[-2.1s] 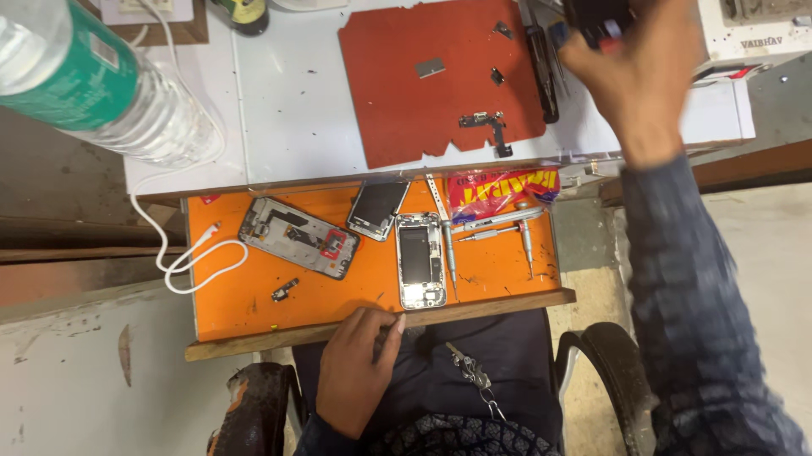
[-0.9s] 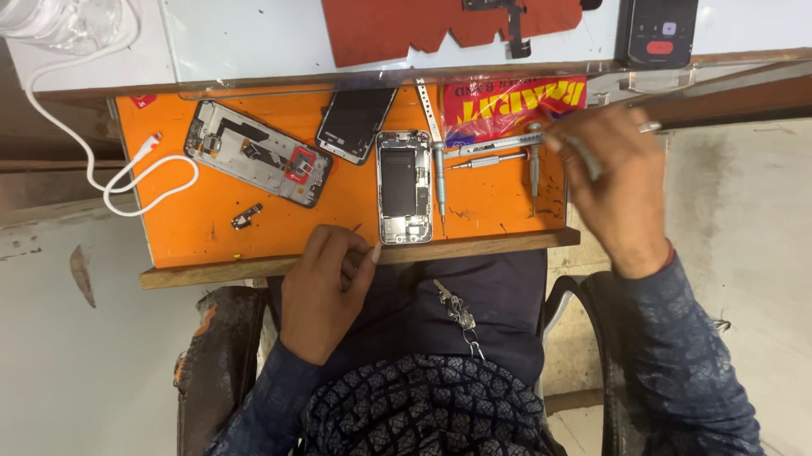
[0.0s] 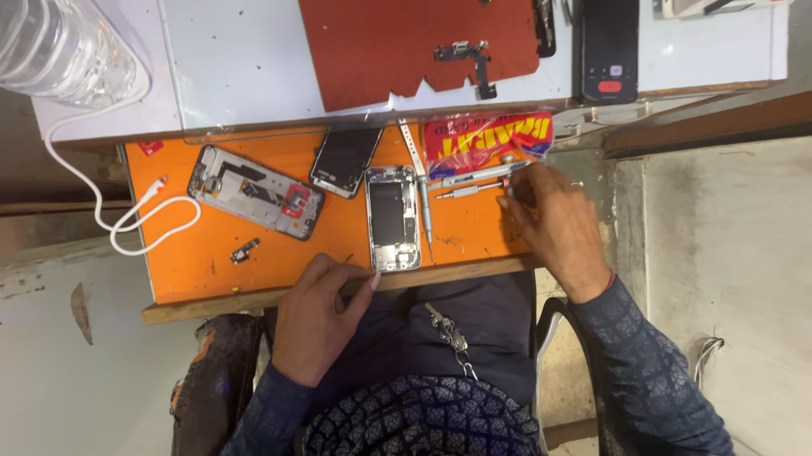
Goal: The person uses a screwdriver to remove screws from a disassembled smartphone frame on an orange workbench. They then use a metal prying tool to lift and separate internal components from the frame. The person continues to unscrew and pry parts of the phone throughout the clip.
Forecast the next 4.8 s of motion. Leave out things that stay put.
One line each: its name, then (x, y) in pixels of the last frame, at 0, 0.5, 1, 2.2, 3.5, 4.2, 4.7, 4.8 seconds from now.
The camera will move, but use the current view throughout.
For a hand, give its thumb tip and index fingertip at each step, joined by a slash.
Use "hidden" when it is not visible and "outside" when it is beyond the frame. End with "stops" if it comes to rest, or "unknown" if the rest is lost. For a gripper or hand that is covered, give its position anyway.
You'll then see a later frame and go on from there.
silver screwdriver with blue cap: (543, 19) (543, 19) outside (358, 221) (384, 206) (409, 207) (435, 209) (440, 206)
left hand: (372, 284)/(363, 279) (373, 282)/(362, 283) (364, 284)/(355, 283) (216, 230)/(211, 223) (192, 193)/(183, 172) (196, 176)/(194, 163) (203, 172)/(199, 165) (205, 173)/(200, 166)
right hand: (505, 201)/(522, 187) (567, 33)/(576, 28) outside (415, 213)/(436, 181) (416, 217)/(453, 190) (421, 218)/(459, 190) (427, 221)/(466, 188) (429, 219)/(469, 186)

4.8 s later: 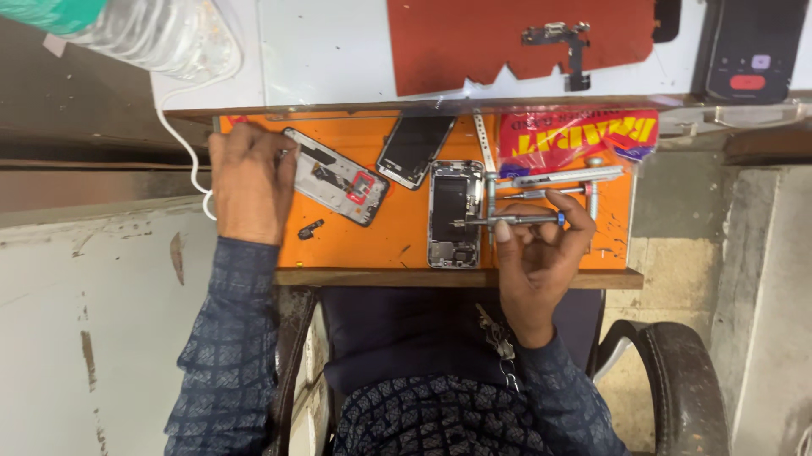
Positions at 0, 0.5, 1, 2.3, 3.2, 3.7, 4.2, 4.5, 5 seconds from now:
silver screwdriver with blue cap: (515, 219) (540, 218) (543, 217) (537, 213) (516, 216) stops
left hand: (294, 153)/(290, 146) (289, 152)/(281, 147) (283, 156)/(276, 155) (351, 185)/(347, 164) (282, 165)/(274, 129) (287, 159)/(277, 128) (290, 162)/(278, 131) (290, 162)/(280, 131) (322, 176)/(314, 145)
right hand: (503, 225)/(554, 196) (527, 221)/(579, 196) (528, 218)/(582, 196) (522, 218)/(573, 195) (503, 220)/(548, 205) stops

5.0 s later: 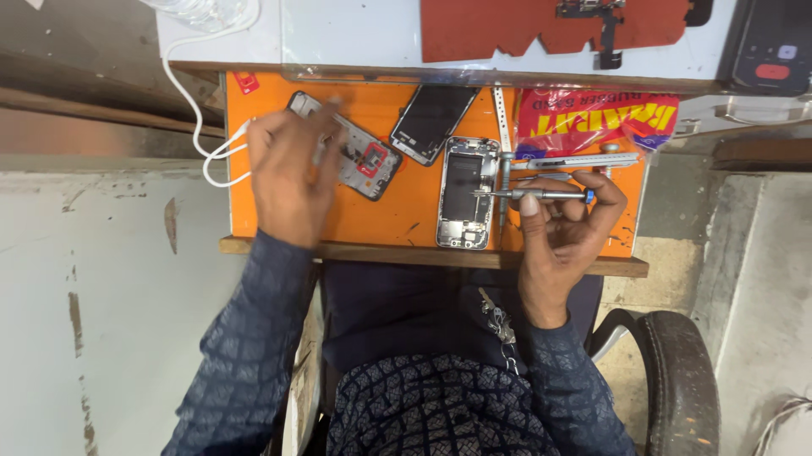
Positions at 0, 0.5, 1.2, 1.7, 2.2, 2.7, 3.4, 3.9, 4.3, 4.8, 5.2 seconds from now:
silver screwdriver with blue cap: (542, 195) (543, 211) (532, 217) (532, 216) (583, 191) (556, 149) (526, 149) (519, 149) (510, 147) (494, 143) (533, 156)
left hand: (340, 139)/(336, 102) (446, 207)/(457, 174) (436, 216)/(460, 180) (439, 218)/(465, 182) (460, 218)/(457, 175) (488, 207)/(479, 155) (492, 210)/(482, 155) (492, 212)/(483, 157) (491, 213)/(482, 156) (491, 213)/(480, 158) (472, 184)/(463, 155)
right hand: (527, 198)/(577, 184) (527, 215)/(583, 201) (516, 222)/(573, 210) (515, 222)/(569, 208) (564, 189)/(625, 174) (549, 154)/(601, 126) (529, 153)/(556, 120) (523, 156)/(541, 122) (517, 156)/(526, 120) (511, 149)/(504, 105) (526, 162)/(571, 126)

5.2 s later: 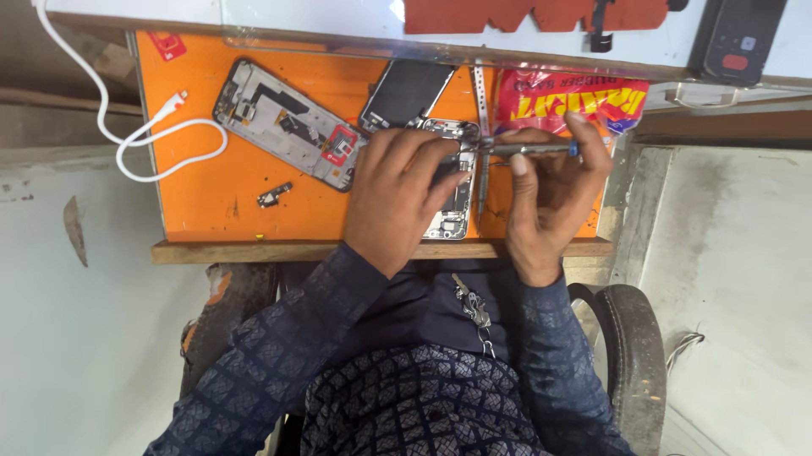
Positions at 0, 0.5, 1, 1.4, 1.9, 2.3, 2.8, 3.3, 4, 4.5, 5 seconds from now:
silver screwdriver with blue cap: (528, 148) (538, 152) (546, 152) (551, 152) (551, 151) (552, 152) (551, 154) (561, 153) (537, 133) (529, 127) (527, 129)
left hand: (461, 178)/(451, 146) (465, 163)/(463, 150) (471, 165)/(467, 158) (473, 166)/(472, 158) (476, 170)/(475, 152) (471, 168)/(470, 152) (469, 169)/(468, 156) (461, 168)/(460, 149) (462, 179)/(453, 119) (466, 183)/(467, 135) (458, 184)/(464, 133)
right hand: (518, 154)/(572, 119) (528, 161)/(579, 126) (532, 159)/(586, 119) (535, 162)/(589, 123) (541, 158)/(593, 122) (539, 157)/(593, 124) (536, 160)/(588, 129) (546, 156)/(602, 131) (534, 137)/(581, 104) (529, 132)/(571, 97) (524, 133)/(564, 100)

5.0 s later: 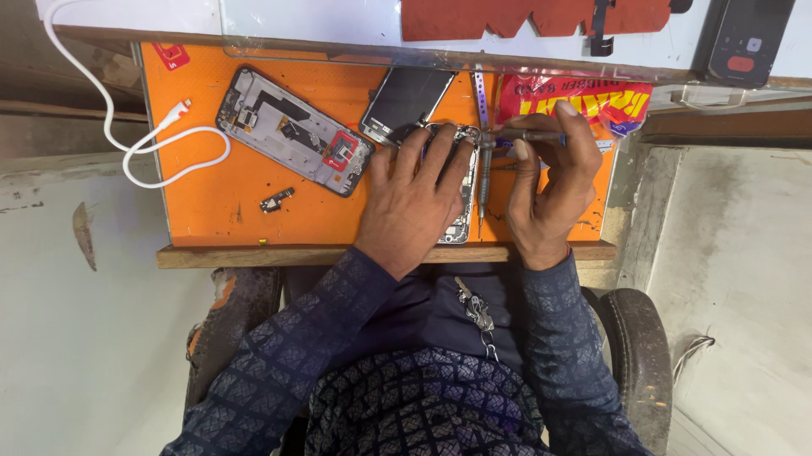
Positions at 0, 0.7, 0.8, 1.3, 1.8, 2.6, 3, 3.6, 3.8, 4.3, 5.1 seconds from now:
silver screwdriver with blue cap: (525, 136) (518, 137) (516, 136) (509, 138) (506, 135) (503, 136) (501, 135) (525, 130) stops
left hand: (458, 190)/(463, 139) (461, 182)/(467, 139) (463, 186)/(467, 140) (463, 186)/(467, 139) (462, 184)/(467, 137) (461, 185)/(468, 139) (461, 185)/(468, 139) (450, 179)/(459, 133) (449, 177)/(459, 132) (449, 171)/(459, 129) (458, 157)/(454, 123)
right hand: (523, 139)/(562, 107) (516, 142)/(553, 111) (514, 142)/(550, 111) (509, 143)/(535, 112) (509, 145)/(530, 111) (511, 144)/(525, 107) (507, 140)/(528, 103) (521, 135)/(565, 101) (522, 134)/(570, 100) (523, 135)/(570, 101) (517, 137)/(558, 102)

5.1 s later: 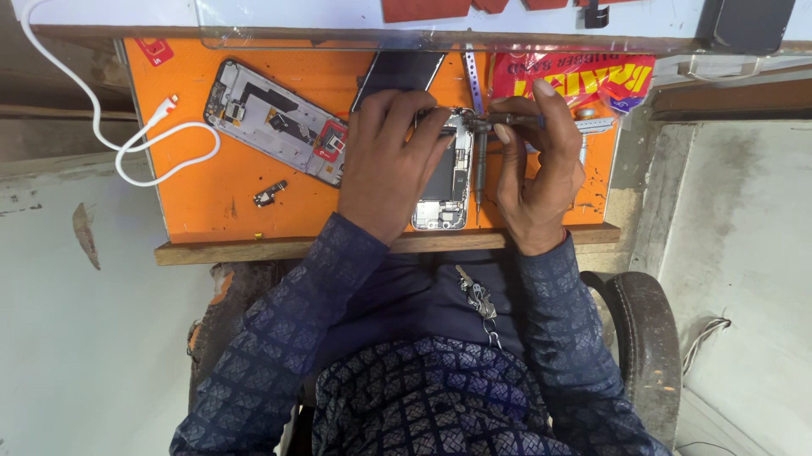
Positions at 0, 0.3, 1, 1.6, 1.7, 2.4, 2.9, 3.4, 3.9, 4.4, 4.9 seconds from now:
silver screwdriver with blue cap: (513, 119) (526, 117) (562, 136) (548, 132) (548, 131) (554, 140) (534, 150) (541, 145) stops
left hand: (448, 147)/(441, 112) (454, 160)/(443, 100) (459, 163)/(438, 116) (446, 146)/(437, 113) (446, 146)/(441, 100) (454, 142)/(455, 112) (456, 139)/(456, 113) (459, 141)/(460, 113) (458, 142)/(458, 113) (460, 145)/(461, 113) (462, 148)/(463, 114)
right hand: (508, 124)/(546, 85) (520, 122)/(571, 87) (565, 136)/(625, 107) (548, 137)/(610, 98) (535, 135)/(610, 98) (531, 134)/(620, 120) (510, 142)/(593, 135) (518, 137)/(609, 126) stops

